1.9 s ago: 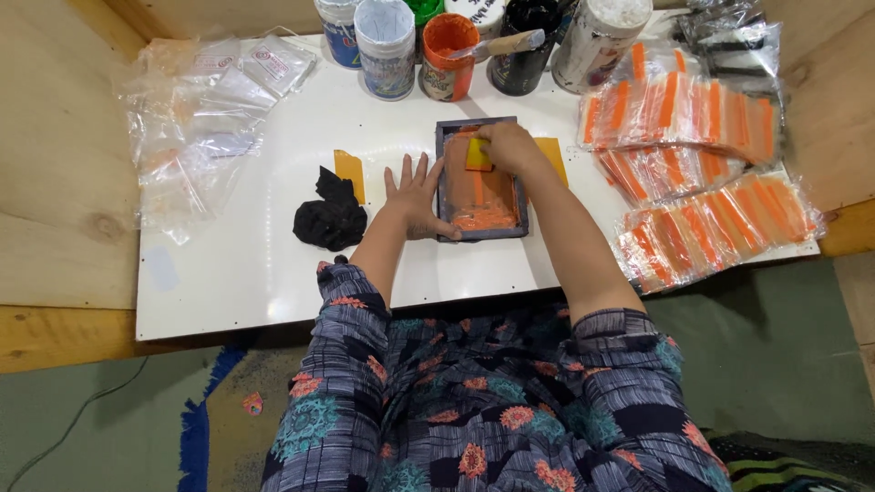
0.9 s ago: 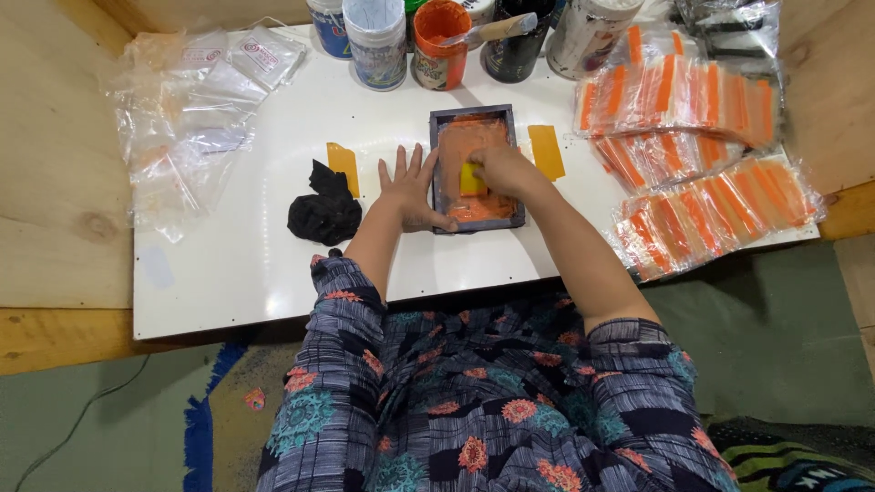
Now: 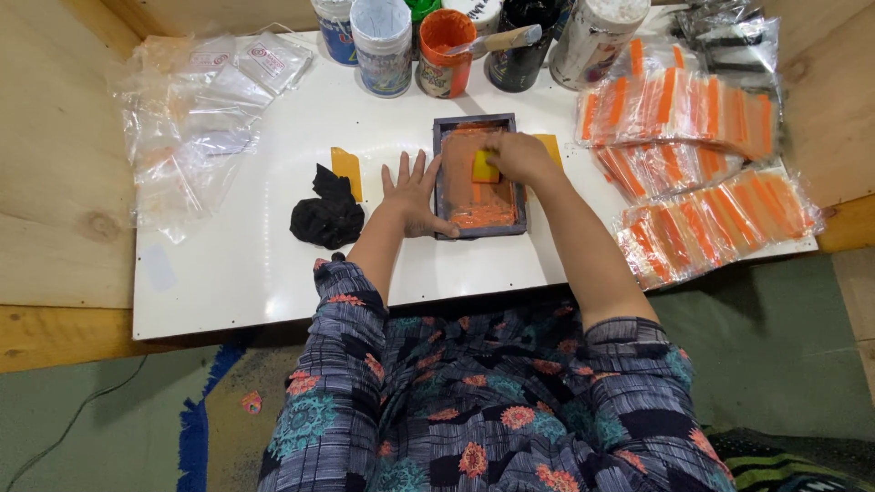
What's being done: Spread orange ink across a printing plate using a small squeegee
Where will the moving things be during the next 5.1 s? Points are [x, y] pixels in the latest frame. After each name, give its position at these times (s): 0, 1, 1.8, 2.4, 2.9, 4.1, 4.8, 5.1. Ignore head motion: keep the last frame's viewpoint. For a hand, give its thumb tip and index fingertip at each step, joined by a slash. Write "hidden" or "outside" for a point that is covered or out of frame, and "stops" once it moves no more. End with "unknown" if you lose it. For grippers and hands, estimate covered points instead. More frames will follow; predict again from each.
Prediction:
small yellow squeegee: [484, 167] [490, 151] [485, 145] [476, 145] [472, 188] [457, 173] [489, 133] [481, 147]
right hand: [485, 157]/[483, 150] [494, 141]/[488, 133] [492, 140]/[487, 131] [483, 134]/[475, 127] [477, 182]/[467, 172] [454, 169]/[447, 154] [496, 124]/[492, 115] [487, 137]/[483, 130]

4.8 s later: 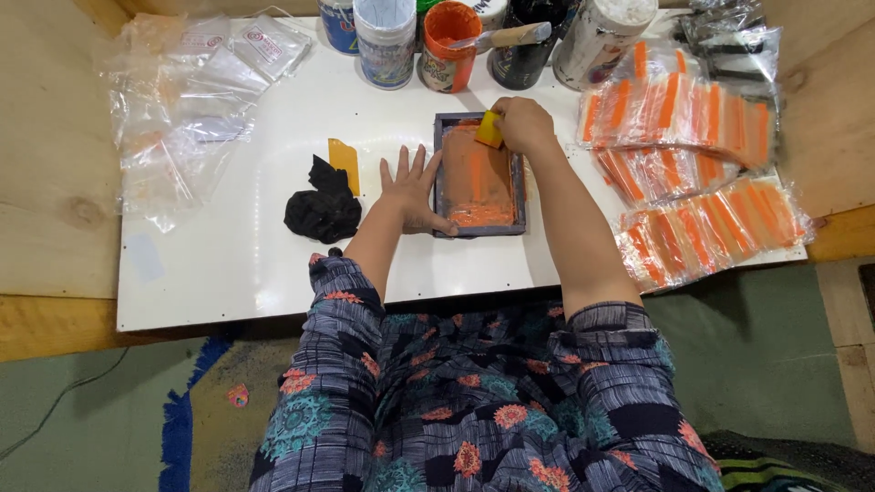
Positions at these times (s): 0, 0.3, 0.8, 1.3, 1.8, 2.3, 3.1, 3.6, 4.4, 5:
small yellow squeegee: [489, 130] [482, 144] [475, 183] [497, 129] [492, 155] [485, 180] [491, 199] [496, 223] stops
left hand: [459, 238]/[440, 152] [460, 237]/[441, 151] [460, 237]/[442, 150] [461, 237]/[440, 152] [459, 236]/[440, 149] [461, 236]/[442, 150] [460, 237]/[439, 151] [459, 232]/[436, 156] [409, 194]/[394, 169] [401, 192]/[390, 170]
right hand: [497, 121]/[494, 112] [488, 134]/[484, 127] [481, 173]/[475, 165] [505, 120]/[501, 114] [499, 142]/[491, 134] [493, 171]/[488, 162] [506, 197]/[508, 202] [521, 221]/[525, 206] [514, 207]/[527, 205] [518, 208]/[522, 205]

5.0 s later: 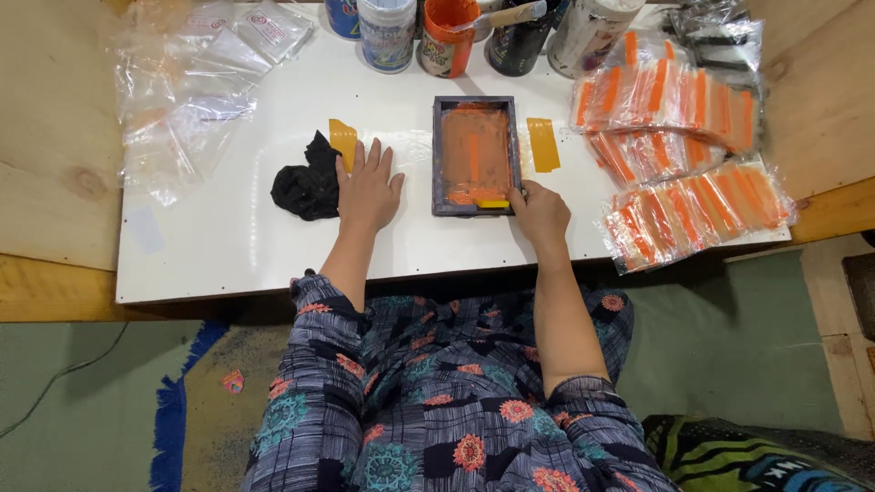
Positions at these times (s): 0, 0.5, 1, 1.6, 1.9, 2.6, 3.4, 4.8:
small yellow squeegee: [492, 204] [497, 200] [560, 193] [475, 208] [438, 206] [447, 200] stops
gray-framed printing screen with orange ink: [476, 156] [476, 151] [535, 139] [457, 152] [423, 155] [432, 148] stops
left hand: [402, 173]/[390, 151] [400, 171]/[389, 150] [398, 169]/[388, 147] [377, 162]/[378, 159] [384, 164]/[387, 164] [387, 172]/[381, 140] [394, 181]/[386, 140] [390, 180]/[388, 144]
right hand: [514, 191]/[518, 189] [516, 190]/[519, 190] [569, 184]/[567, 183] [498, 190]/[501, 186] [460, 190]/[464, 191] [473, 183]/[475, 183] [465, 193]/[468, 186] [469, 194]/[472, 184]

